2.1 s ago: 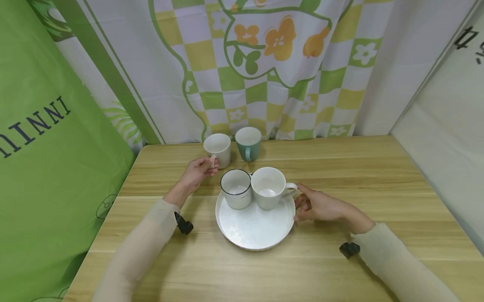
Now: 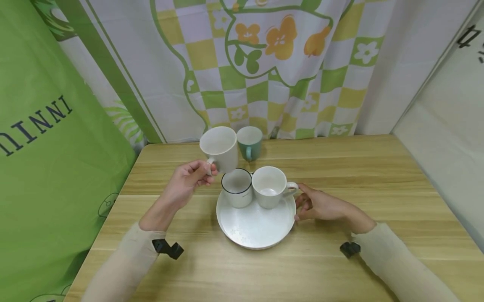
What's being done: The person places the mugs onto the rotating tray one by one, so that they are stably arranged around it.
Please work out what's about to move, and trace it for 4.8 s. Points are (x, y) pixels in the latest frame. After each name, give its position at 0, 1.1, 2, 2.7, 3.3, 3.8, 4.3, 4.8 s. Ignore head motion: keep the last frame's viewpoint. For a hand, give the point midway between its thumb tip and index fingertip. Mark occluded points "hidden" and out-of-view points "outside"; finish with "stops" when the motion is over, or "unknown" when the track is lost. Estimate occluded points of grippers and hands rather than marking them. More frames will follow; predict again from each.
white ceramic mug: (220, 149) (244, 176) (265, 199) (276, 217) stops
left hand: (216, 168) (232, 200) (249, 226) (258, 241) stops

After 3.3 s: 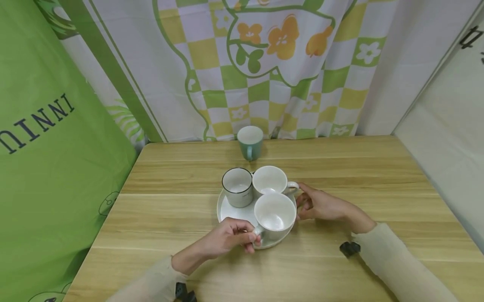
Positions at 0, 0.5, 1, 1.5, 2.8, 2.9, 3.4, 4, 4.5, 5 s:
left hand: (260, 239) (263, 240) (264, 238) (262, 239) (256, 233) (255, 232) (240, 223) (226, 211) (215, 198) (211, 183)

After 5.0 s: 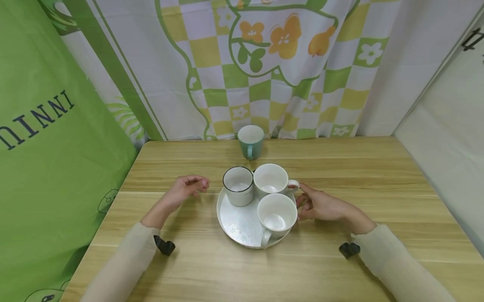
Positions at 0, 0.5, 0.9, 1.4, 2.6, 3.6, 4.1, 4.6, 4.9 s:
left hand: (211, 182) (214, 170) (219, 163) (229, 158) (246, 154) stops

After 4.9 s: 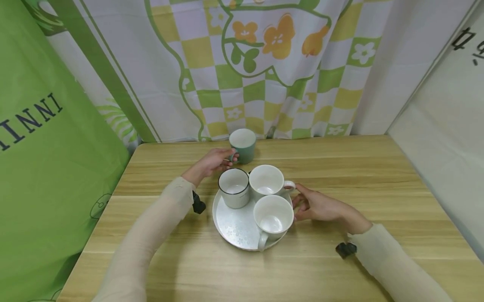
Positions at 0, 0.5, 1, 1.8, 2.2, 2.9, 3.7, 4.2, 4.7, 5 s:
teal mug with white interior: (243, 145) (242, 146) (239, 146) (230, 145) (226, 145) (219, 147) (209, 151) (204, 155) (206, 167) (210, 176)
left hand: (240, 153) (241, 154) (238, 155) (228, 154) (224, 155) (216, 158) (203, 165) (195, 170) (193, 184) (197, 194)

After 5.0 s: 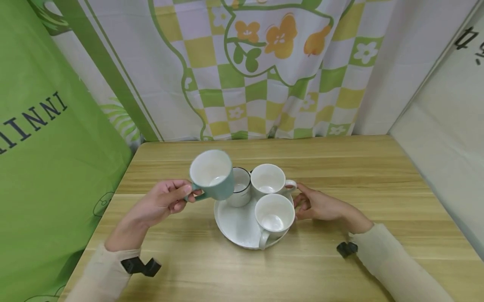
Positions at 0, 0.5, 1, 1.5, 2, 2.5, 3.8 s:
teal mug with white interior: (213, 174) (224, 191) (230, 202) (235, 208) (236, 210) stops
left hand: (199, 192) (207, 207) (213, 218) (218, 222) (219, 224) (221, 225) (218, 214)

